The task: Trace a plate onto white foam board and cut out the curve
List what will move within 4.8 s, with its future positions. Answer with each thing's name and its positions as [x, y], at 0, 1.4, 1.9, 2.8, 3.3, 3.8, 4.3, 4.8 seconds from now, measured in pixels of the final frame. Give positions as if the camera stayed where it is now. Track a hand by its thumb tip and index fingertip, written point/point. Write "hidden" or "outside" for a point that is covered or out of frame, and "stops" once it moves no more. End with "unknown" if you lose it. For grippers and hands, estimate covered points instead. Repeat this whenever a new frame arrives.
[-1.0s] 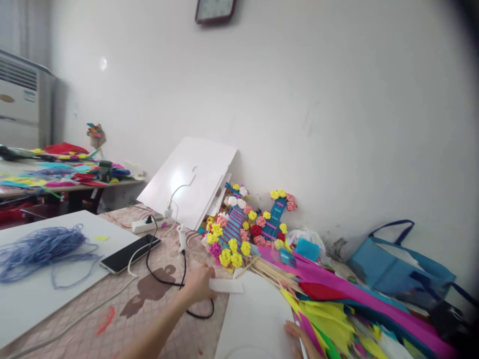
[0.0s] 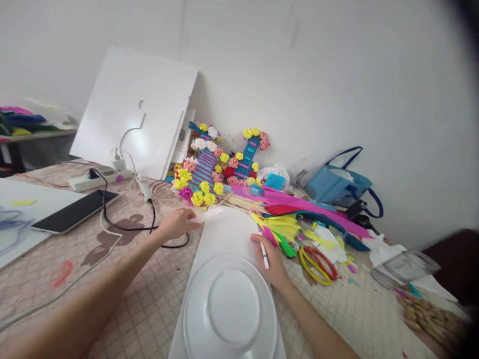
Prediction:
white plate: [231, 304] [231, 304] [231, 304] [226, 323] [256, 335] [268, 338] [245, 250] [238, 242]
long white foam board: [228, 242] [228, 244] [231, 246] [229, 283] stops
small white foam strip: [207, 214] [194, 219] [202, 229] [197, 226] [197, 226] [197, 226] [197, 226] [201, 225]
white pen with pink tip: [264, 253] [250, 217] [249, 218] [251, 319] outside outside [270, 272] [260, 262]
left hand: [200, 224]/[194, 221] [209, 222]/[212, 221] [204, 237]/[207, 229] [208, 268]/[212, 251] [210, 348]/[231, 316] outside/[239, 331] [206, 240]/[211, 230] [195, 232]/[198, 226]
right hand: [257, 248]/[252, 238] [247, 215]/[239, 209] [247, 217]/[239, 211] [241, 350]/[227, 308] outside/[256, 344] outside [265, 269]/[249, 258] [257, 261]/[243, 249]

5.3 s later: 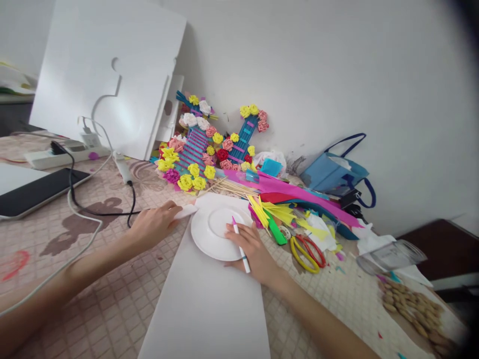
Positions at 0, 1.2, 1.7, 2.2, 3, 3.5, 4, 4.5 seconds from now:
small white foam strip: [183, 212] [171, 219] stops
white pen with pink tip: [241, 246] [249, 233] [259, 195] [239, 185] [223, 180] [229, 181] [228, 178] [224, 182]
left hand: [178, 217]/[183, 211] [215, 230]/[219, 219] stops
right hand: [226, 262]/[224, 236] [241, 226]/[234, 215] [253, 189]/[248, 191] [230, 186]/[231, 188] [217, 179]/[220, 184] [221, 181]/[225, 186] [220, 179]/[223, 184] [217, 182]/[221, 187]

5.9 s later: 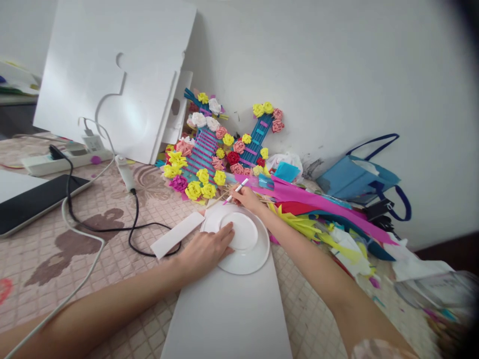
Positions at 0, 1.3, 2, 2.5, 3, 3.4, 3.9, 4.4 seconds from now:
white plate: [239, 236] [239, 236] [239, 236] [239, 236] [239, 236] [240, 249] [237, 266] [237, 275]
small white foam strip: [177, 234] [177, 234] [177, 234] [177, 234] [177, 234] [177, 234] [188, 221] [175, 220]
white pen with pink tip: [236, 191] [265, 198] [277, 207] [279, 208] [279, 211] [282, 264] [274, 285] [277, 298]
left hand: [229, 250]/[232, 235] [228, 248]/[233, 235] [228, 248]/[233, 235] [228, 248]/[234, 235] [228, 247]/[233, 234] [229, 264]/[233, 247] [205, 243]/[209, 230] [175, 226]/[179, 208]
right hand: [229, 192]/[232, 196] [254, 199]/[258, 203] [267, 210]/[270, 213] [268, 211]/[271, 215] [271, 212]/[271, 216] [271, 256]/[261, 245] [263, 286]/[255, 272] [265, 300]/[257, 283]

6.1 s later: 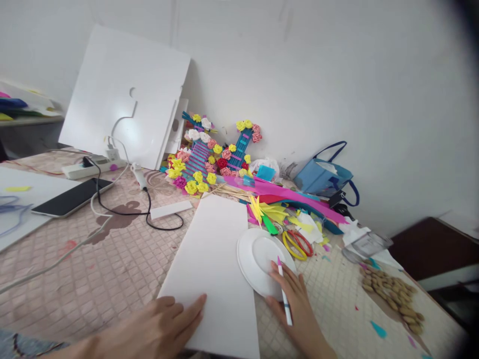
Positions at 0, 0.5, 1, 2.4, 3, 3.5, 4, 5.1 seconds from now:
white plate: [266, 260] [265, 262] [275, 245] [275, 245] [275, 245] [275, 245] [275, 245] [271, 261]
long white foam board: [216, 261] [192, 266] [161, 273] [264, 258] [232, 245] [228, 245] stops
white pen with pink tip: [284, 293] [285, 278] [259, 256] [323, 272] [279, 255] [274, 255] [268, 255] [288, 282]
blue woven craft with paper flowers: [196, 163] [196, 163] [196, 163] [196, 163] [196, 163] [194, 161] [187, 166] [190, 164]
right hand: [271, 296]/[269, 274] [272, 280]/[269, 261] [244, 265]/[240, 244] [305, 263]/[306, 260] [266, 252]/[267, 248] unknown

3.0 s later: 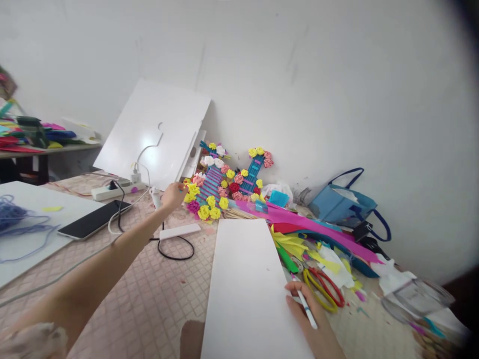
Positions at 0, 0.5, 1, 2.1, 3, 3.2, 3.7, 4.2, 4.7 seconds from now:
white plate: [301, 292] [301, 292] [301, 292] [296, 312] outside outside outside outside outside
long white foam board: [247, 284] [242, 283] [238, 282] [247, 285] [243, 276] [242, 274] [237, 270] [232, 270] [232, 270]
white pen with pink tip: [305, 304] [297, 303] [290, 302] [318, 345] outside outside outside outside outside
left hand: [188, 191]/[184, 187] [192, 188]/[189, 188] [183, 184]/[178, 182] outside/[232, 341] [215, 347]/[223, 322] [215, 346]/[221, 316] [195, 337]/[197, 310] outside/[202, 342] outside

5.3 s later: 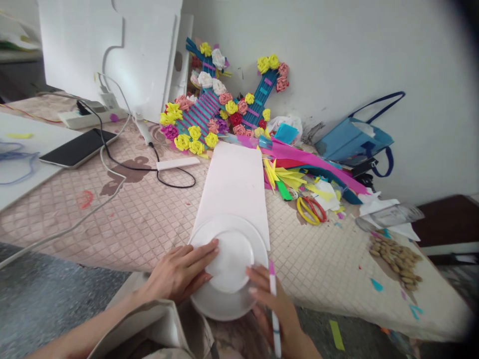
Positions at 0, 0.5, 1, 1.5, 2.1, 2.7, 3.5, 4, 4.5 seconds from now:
white pen with pink tip: [274, 308] [282, 224] [225, 202] [246, 184] [234, 195] [233, 192] [220, 202] [219, 200] [242, 179]
right hand: [258, 302]/[251, 291] [273, 220]/[262, 216] [217, 204]/[218, 207] [240, 184]/[240, 188] [228, 195]/[229, 199] [225, 193]/[227, 196] [213, 206]/[216, 208] [212, 203]/[215, 206] [234, 180]/[235, 185]

